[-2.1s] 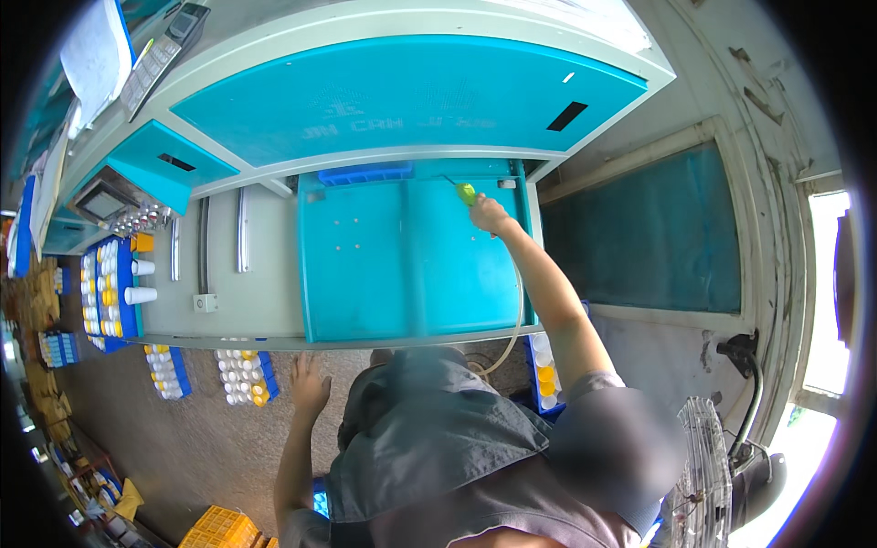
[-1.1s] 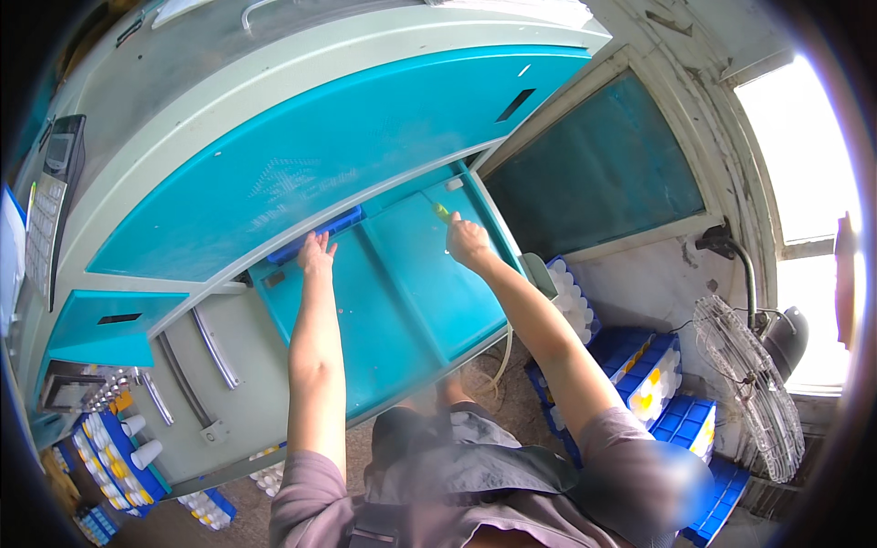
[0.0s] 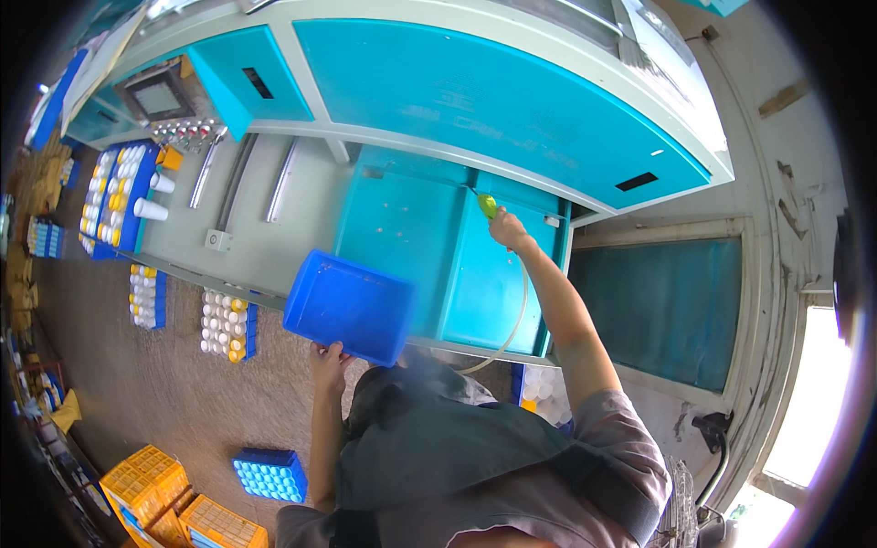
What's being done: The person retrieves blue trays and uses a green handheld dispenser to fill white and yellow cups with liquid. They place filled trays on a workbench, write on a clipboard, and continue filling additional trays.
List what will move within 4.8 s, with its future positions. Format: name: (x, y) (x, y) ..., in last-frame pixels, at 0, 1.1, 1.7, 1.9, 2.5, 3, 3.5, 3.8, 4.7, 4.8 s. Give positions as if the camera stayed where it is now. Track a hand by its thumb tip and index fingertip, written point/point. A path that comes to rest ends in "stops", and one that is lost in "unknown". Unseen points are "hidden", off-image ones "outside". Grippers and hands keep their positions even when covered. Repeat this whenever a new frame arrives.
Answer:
green handheld dispenser gun: (486, 204) (484, 189) (489, 217) (473, 214) (479, 205) (469, 335) (444, 326) (476, 293) (469, 362) (472, 337)
empty shallow blue tray: (349, 307) (297, 302) (252, 277) (242, 290) (261, 390) (235, 389) (203, 355) (187, 338) (210, 296) (227, 297)
left hand: (339, 342)/(330, 338) (319, 336)/(314, 334) (289, 315)/(286, 306) (287, 318)/(285, 308) (279, 385)/(275, 375) (268, 371)/(262, 361) (260, 335)/(254, 333) (257, 329)/(251, 323) (260, 304)/(257, 294) (268, 300)/(264, 291)
right hand: (494, 218)/(499, 215) (486, 201)/(492, 207) (488, 227)/(490, 238) (471, 224)/(471, 239) (472, 213)/(462, 225) (470, 351)/(481, 345) (446, 348)/(457, 339) (469, 308)/(480, 311) (463, 376)/(471, 379) (466, 352)/(475, 355)

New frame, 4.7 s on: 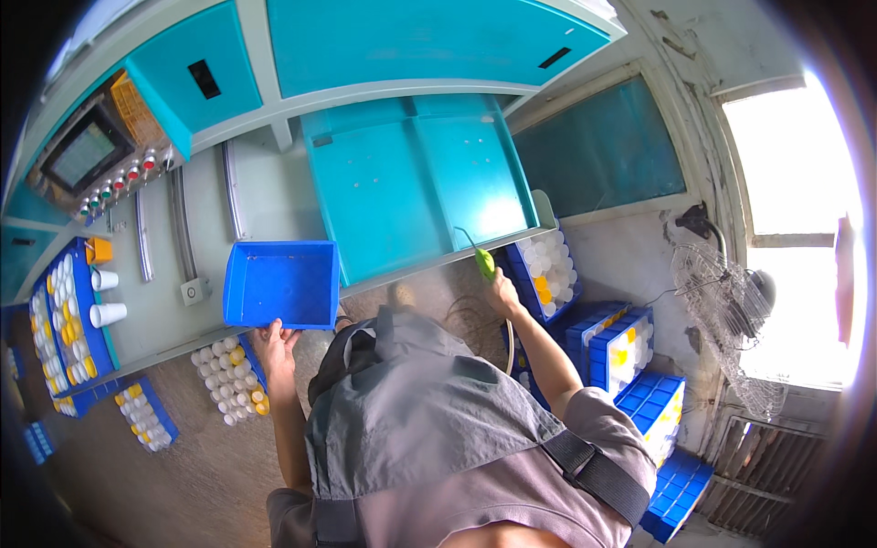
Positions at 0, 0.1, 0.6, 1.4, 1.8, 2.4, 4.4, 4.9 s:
green handheld dispenser gun: (484, 262) (473, 240) (474, 212) (484, 206) (485, 166) (500, 232) hidden hidden
empty shallow blue tray: (281, 285) (288, 273) (337, 260) (349, 258) (339, 294) (301, 319) (473, 545) (553, 489)
left hand: (278, 319)/(268, 313) (284, 309)/(274, 305) (332, 296)/(320, 295) (346, 291)/(333, 290) (338, 328)/(323, 327) (298, 357)/(290, 364) (479, 533)/(483, 535) (557, 486)/(558, 480)
right hand: (487, 274)/(493, 275) (477, 254)/(483, 254) (483, 225)/(484, 224) (496, 220)/(497, 219) (494, 176)/(496, 180) (501, 250)/(511, 244) (386, 471)/(394, 472) (479, 519)/(476, 510)

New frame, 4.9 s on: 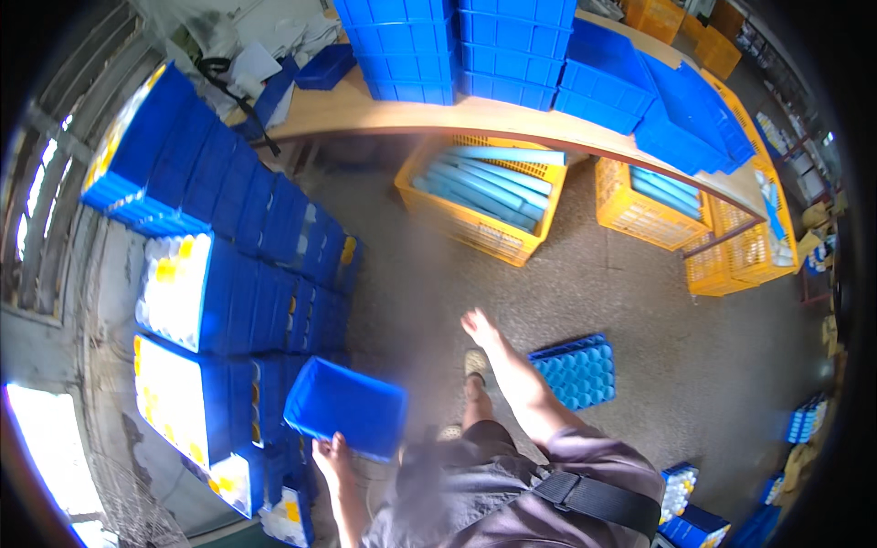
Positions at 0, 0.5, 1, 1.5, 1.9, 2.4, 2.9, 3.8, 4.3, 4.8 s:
empty shallow blue tray: (345, 408) (381, 356) (456, 236) (466, 251) (484, 199) (499, 227) (482, 291) (484, 170) (492, 246) (478, 316)
empty shallow blue tray: (325, 67) (325, 67) (325, 67) (325, 67) (325, 67) (319, 82) (338, 248) (360, 158) (351, 219) (383, 234)
left hand: (338, 431)/(333, 438) (366, 393)/(367, 393) (352, 330)/(355, 331) (312, 242)/(314, 244) (334, 101)/(330, 95) (328, 123)/(322, 126) (345, 244)/(340, 245) (366, 159)/(361, 157) (369, 191)/(366, 187) (384, 225)/(382, 217)
right hand: (475, 307)/(471, 309) (412, 394)/(400, 373) (426, 211)/(436, 215) (450, 223)/(467, 224) (487, 201)/(500, 208) (508, 239)/(519, 249) (480, 282)/(498, 287) (475, 180)/(484, 180) (463, 214)/(466, 216) (469, 320)/(470, 324)

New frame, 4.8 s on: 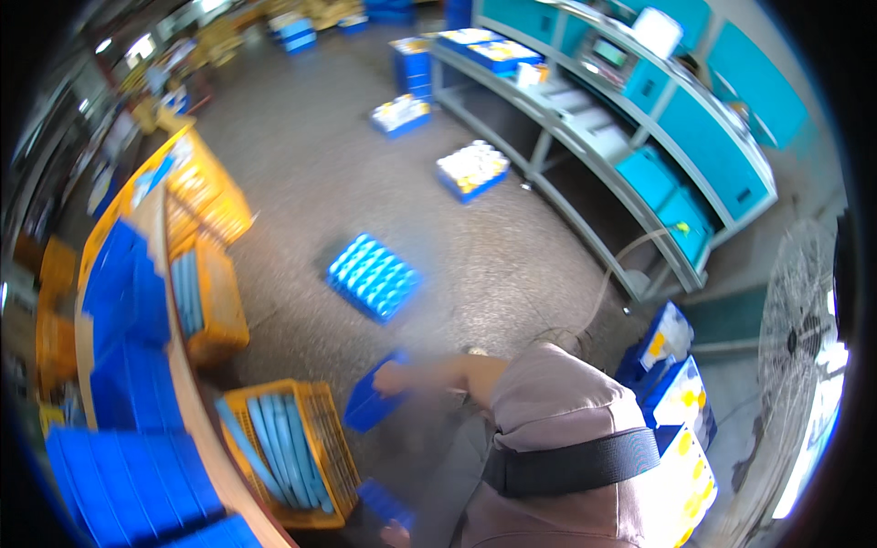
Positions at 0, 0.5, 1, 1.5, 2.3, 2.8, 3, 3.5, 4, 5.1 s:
green handheld dispenser gun: (681, 227) (681, 227) (681, 227) (681, 227) (681, 227) (675, 238) (685, 239) (654, 238) (597, 299) (504, 460)
empty shallow blue tray: (377, 390) (574, 254) (620, 198) (692, 196) (700, 211) stops
empty shallow blue tray: (386, 504) (434, 346) (478, 177) (648, 151) (669, 169) stops
blue tray of white and yellow cups: (681, 486) (681, 486) (681, 486) (681, 486) (681, 486) (681, 486) (681, 486) (681, 486) (681, 486) (659, 504)
left hand: (380, 508)/(376, 515) (392, 367)/(385, 371) (462, 198)/(460, 195) (621, 155)/(626, 155) (649, 164)/(654, 165) (652, 173)/(659, 166) (643, 183)/(652, 175) (620, 188)/(625, 185) (635, 305)/(633, 307) (645, 469)/(636, 466)
right hand: (388, 393)/(390, 390) (570, 267)/(571, 269) (611, 219)/(614, 220) (683, 217)/(684, 216) (696, 223)/(698, 220) (659, 246)/(672, 251) (672, 245)/(678, 254) (637, 236)/(639, 246) (578, 296)/(576, 311) (498, 447)/(494, 459)

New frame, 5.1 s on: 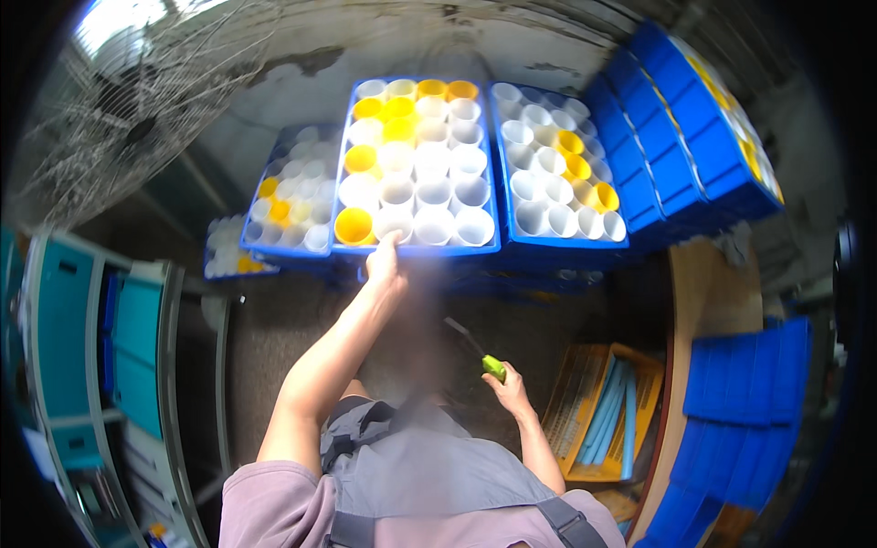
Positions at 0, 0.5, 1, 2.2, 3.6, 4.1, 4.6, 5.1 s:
green handheld dispenser gun: (493, 367) (561, 348) (413, 497) (443, 441) (460, 490) (384, 436) (382, 463) (340, 467)
blue tray of white and yellow cups: (415, 164) (374, 317) (352, 492) (433, 496) (416, 526) (375, 528) (341, 522) (289, 500)
left hand: (395, 227)/(394, 231) (339, 416)/(337, 397) (359, 513)/(361, 517) (435, 524)/(438, 528) (424, 540)/(430, 541) outside outside/(379, 547) (312, 522)/(323, 524)
right hand: (483, 376)/(492, 363) (551, 353)/(547, 344) (422, 504)/(422, 492) (457, 455)/(450, 430) (472, 500)/(467, 481) (394, 452)/(395, 432) (391, 478)/(392, 458) (341, 477)/(336, 457)

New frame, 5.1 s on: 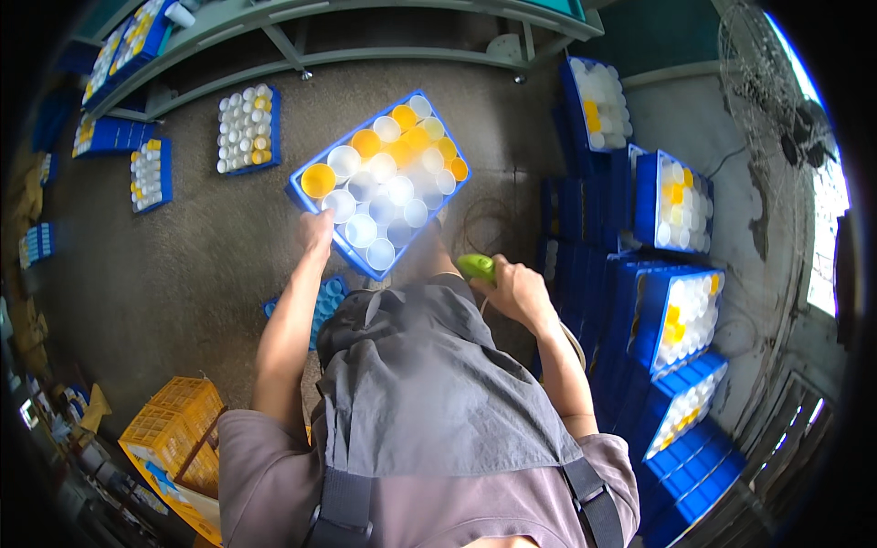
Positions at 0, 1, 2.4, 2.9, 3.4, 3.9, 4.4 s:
green handheld dispenser gun: (476, 267) (587, 103) (600, 294) (541, 379) (609, 375) (517, 222) (540, 241)
blue tray of white and yellow cups: (382, 184) (418, 78) outside stops
blue tray of white and yellow cups: (681, 318) (681, 318) (681, 318) (681, 314) (655, 225) (499, 144) (498, 175)
left hand: (329, 208)/(321, 219) (339, 78)/(320, 90) (584, 212)/(572, 213) (643, 302)/(632, 300) (567, 190)/(563, 185) (429, 150)/(406, 151) (422, 178)/(401, 184)
right hand: (478, 279)/(502, 269) (584, 110)/(604, 115) (587, 288)/(596, 292) (534, 368)/(540, 371) (612, 376)/(602, 360) (517, 236)/(537, 237) (537, 253)/(552, 257)

